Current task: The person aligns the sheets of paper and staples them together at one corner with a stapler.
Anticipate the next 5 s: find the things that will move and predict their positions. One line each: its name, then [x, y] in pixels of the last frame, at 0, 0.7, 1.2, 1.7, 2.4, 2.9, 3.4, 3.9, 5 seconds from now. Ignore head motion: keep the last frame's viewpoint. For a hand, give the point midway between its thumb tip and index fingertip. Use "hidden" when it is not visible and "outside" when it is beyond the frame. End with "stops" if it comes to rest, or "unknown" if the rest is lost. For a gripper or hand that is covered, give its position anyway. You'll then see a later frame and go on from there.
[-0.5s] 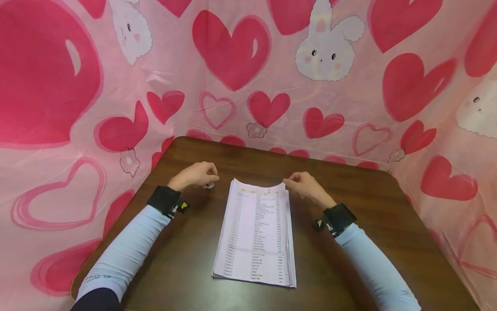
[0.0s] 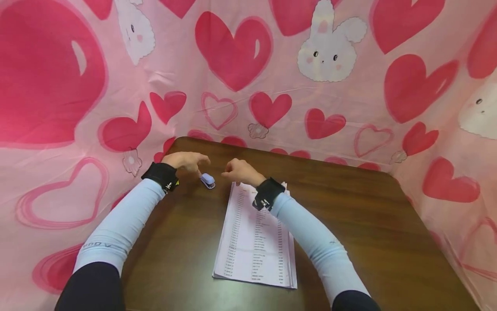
small lavender stapler: [207, 181] [209, 178] [265, 166] [277, 175] [278, 181] stops
left hand: [200, 171] [203, 174] [260, 164] [272, 174] [256, 168] [236, 186] [232, 190] [233, 190] [233, 186]
right hand: [220, 177] [209, 178] [261, 168] [275, 179] [281, 179] [284, 191] [281, 197] stops

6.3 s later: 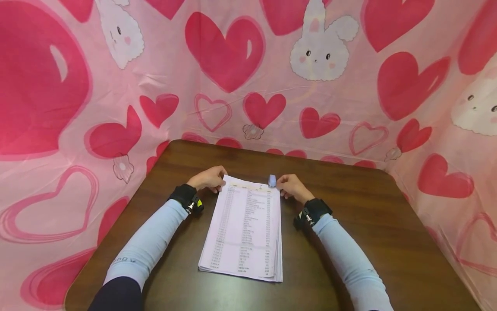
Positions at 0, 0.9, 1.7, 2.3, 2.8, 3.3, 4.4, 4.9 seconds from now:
left hand: [222, 181] [262, 169] [263, 181] [273, 184] stops

